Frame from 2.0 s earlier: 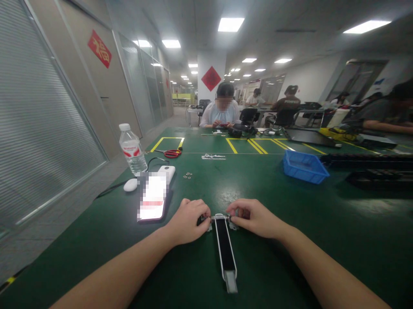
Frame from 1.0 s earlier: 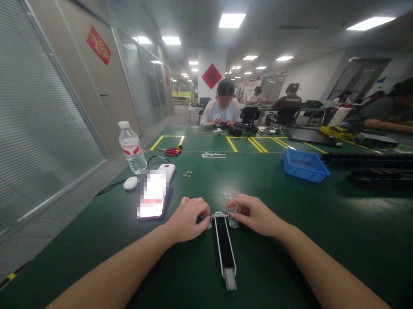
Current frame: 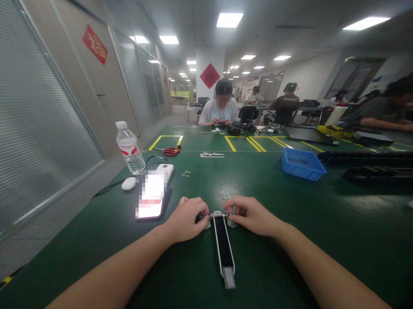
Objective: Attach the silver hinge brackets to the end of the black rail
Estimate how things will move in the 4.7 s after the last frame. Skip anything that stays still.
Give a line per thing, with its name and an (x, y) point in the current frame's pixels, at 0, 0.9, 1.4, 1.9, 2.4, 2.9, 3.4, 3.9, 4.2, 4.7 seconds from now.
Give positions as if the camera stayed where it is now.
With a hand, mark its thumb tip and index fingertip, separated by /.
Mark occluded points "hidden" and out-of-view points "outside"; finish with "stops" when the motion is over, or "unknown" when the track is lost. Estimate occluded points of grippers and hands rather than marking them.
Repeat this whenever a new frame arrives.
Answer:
right hand: (231, 218)/(224, 212) (231, 218)/(229, 218) (231, 214)/(230, 217) (231, 219)/(231, 216) (230, 215)/(230, 214) (237, 210)/(233, 212) (238, 219)/(236, 219) (234, 218)/(228, 212) stops

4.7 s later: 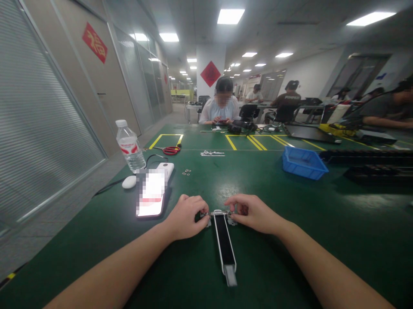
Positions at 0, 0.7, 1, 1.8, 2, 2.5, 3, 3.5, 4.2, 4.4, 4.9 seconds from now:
right hand: (233, 216)/(225, 209) (231, 216)/(225, 209) (232, 216)/(225, 208) (230, 215)/(225, 207) (230, 214)/(225, 206) (230, 213)/(231, 214) stops

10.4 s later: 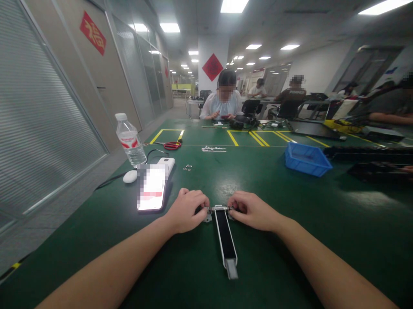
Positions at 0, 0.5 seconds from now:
left hand: (206, 210)/(208, 210) (200, 199)/(205, 202)
right hand: (232, 212)/(229, 211) (209, 227)/(218, 198)

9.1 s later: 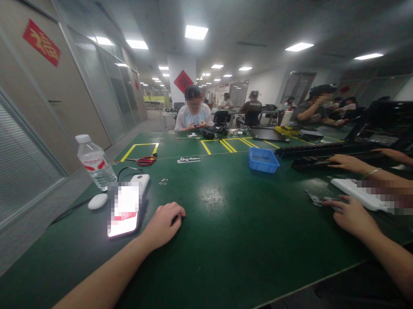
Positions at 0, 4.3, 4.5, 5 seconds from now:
black rail with silver edges: hidden (338, 205) (314, 199) (219, 216)
left hand: (179, 217)/(184, 219) (181, 217)/(185, 219) (181, 217)/(185, 219) (190, 225)/(197, 222)
right hand: (334, 209)/(322, 204) (329, 196)/(332, 196) (301, 199)/(304, 191) (218, 220)/(214, 210)

